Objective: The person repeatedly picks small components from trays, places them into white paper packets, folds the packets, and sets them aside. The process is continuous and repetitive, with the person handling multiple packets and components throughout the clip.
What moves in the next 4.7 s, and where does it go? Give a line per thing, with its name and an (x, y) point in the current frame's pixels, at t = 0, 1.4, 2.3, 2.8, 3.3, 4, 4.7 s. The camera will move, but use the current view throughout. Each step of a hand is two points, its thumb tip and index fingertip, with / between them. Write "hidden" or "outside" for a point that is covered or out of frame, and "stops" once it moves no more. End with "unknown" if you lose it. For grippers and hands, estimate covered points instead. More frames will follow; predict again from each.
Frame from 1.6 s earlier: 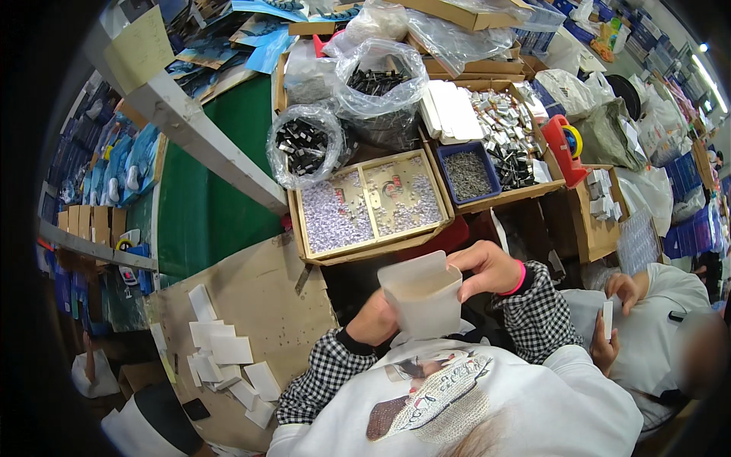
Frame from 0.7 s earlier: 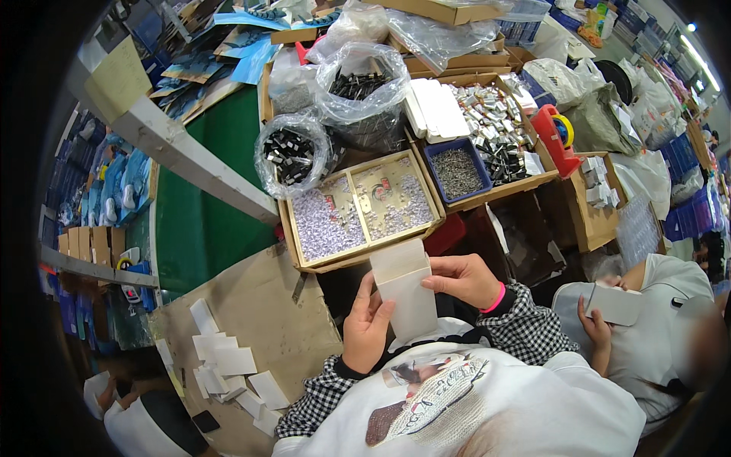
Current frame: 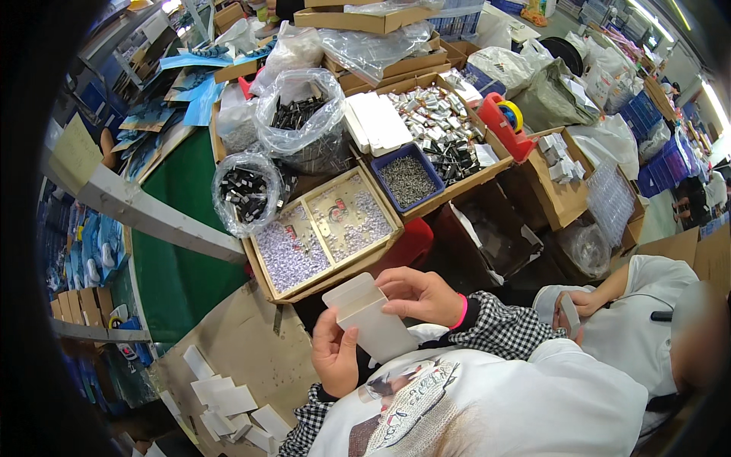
small white cardboard box: (370, 320) (389, 339) (364, 307) (358, 303) (376, 324) (380, 323) (373, 321)
left hand: (354, 331)/(336, 307) (370, 333)/(364, 320) (385, 317)/(333, 285) (385, 311)/(329, 286) (366, 319)/(347, 290) (364, 323)/(352, 296) (359, 313)/(347, 297)
right hand: (388, 309)/(376, 283) (404, 317)/(393, 310) (370, 292)/(360, 278) (369, 296)/(353, 278) (383, 301)/(374, 278) (388, 298)/(381, 283) (375, 296)/(367, 284)

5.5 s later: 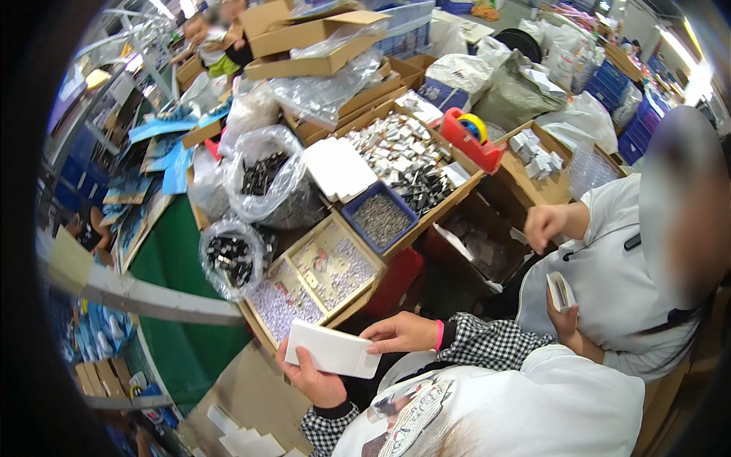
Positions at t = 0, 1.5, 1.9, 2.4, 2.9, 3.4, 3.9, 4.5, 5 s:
small white cardboard box: (332, 350) (354, 322) (354, 324) (347, 316) (346, 343) (333, 360) (332, 357) (354, 376) (377, 378)
piece of clear tape: hidden (499, 154) (500, 157) (451, 216) (358, 317) (340, 361) hidden hidden hidden
left hand: (296, 349)/(284, 339) (335, 313)/(322, 303) (336, 315)/(325, 305) (325, 313)/(307, 302) (352, 351)/(330, 341) (346, 367)/(318, 360) (346, 370)/(327, 362) (333, 368)/(324, 361) (370, 405)/(334, 355)
right hand: (373, 347)/(362, 338) (510, 150)/(505, 152) (509, 157)/(504, 157) (473, 195)/(469, 193) (360, 323)/(351, 307) (342, 354)/(339, 333) (342, 360)/(341, 338) (347, 376)/(363, 358) (361, 374)/(353, 362)

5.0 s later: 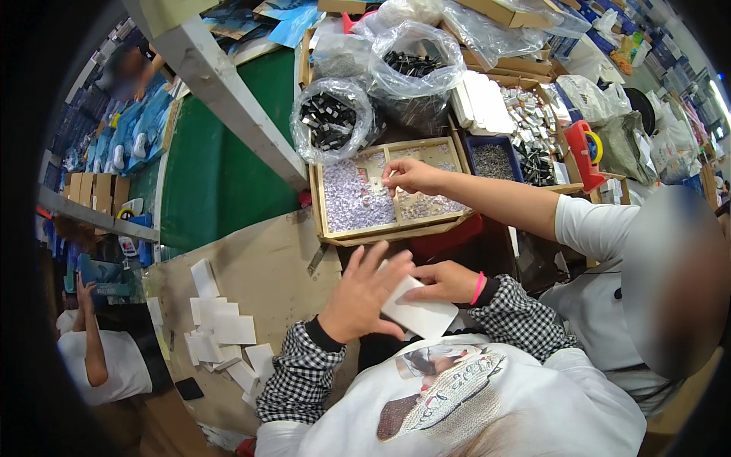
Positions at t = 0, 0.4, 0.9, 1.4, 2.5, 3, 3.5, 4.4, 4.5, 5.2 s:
small white cardboard box: (419, 308) (424, 310) (376, 281) (400, 276) (421, 262) (423, 260) (422, 259) (396, 237) (393, 241) (415, 285)
small clear plastic packet: (561, 173) (561, 173) (561, 173) (561, 173) (559, 172) (558, 162) (533, 126) (478, 185) (473, 191) (428, 251)
left hand: (402, 333)/(406, 263) (417, 333)/(416, 279) (375, 301)/(377, 264) (400, 292)/(402, 267) (422, 269)/(427, 253) (423, 264)/(431, 248) (418, 268)/(424, 250) (379, 235)/(412, 227) (377, 241)/(410, 229) (381, 288)/(434, 273)
right hand: (409, 297)/(402, 282) (411, 279)/(411, 297) (493, 187)/(484, 190) (559, 171)/(552, 165) (558, 174)/(558, 170) (565, 163)/(568, 158) (531, 123)/(530, 125) (477, 177)/(465, 157) (470, 184)/(458, 167) (449, 252)/(441, 238)

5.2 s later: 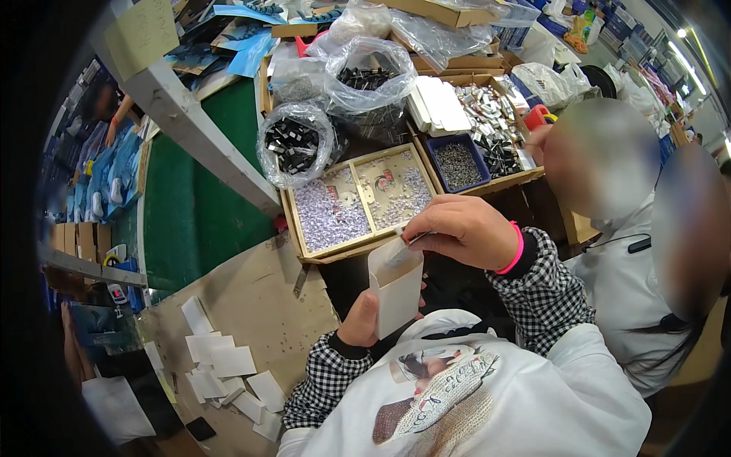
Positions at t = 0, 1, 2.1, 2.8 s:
small white cardboard box: (396, 288) (352, 284) (343, 288) (348, 277)
left hand: (363, 295)/(414, 274) (337, 307)/(358, 263) (364, 299)/(357, 274) (373, 288)/(362, 260)
right hand: (421, 249)/(411, 237) (347, 293)/(341, 281) (352, 266)/(345, 262) (497, 151)/(496, 155)

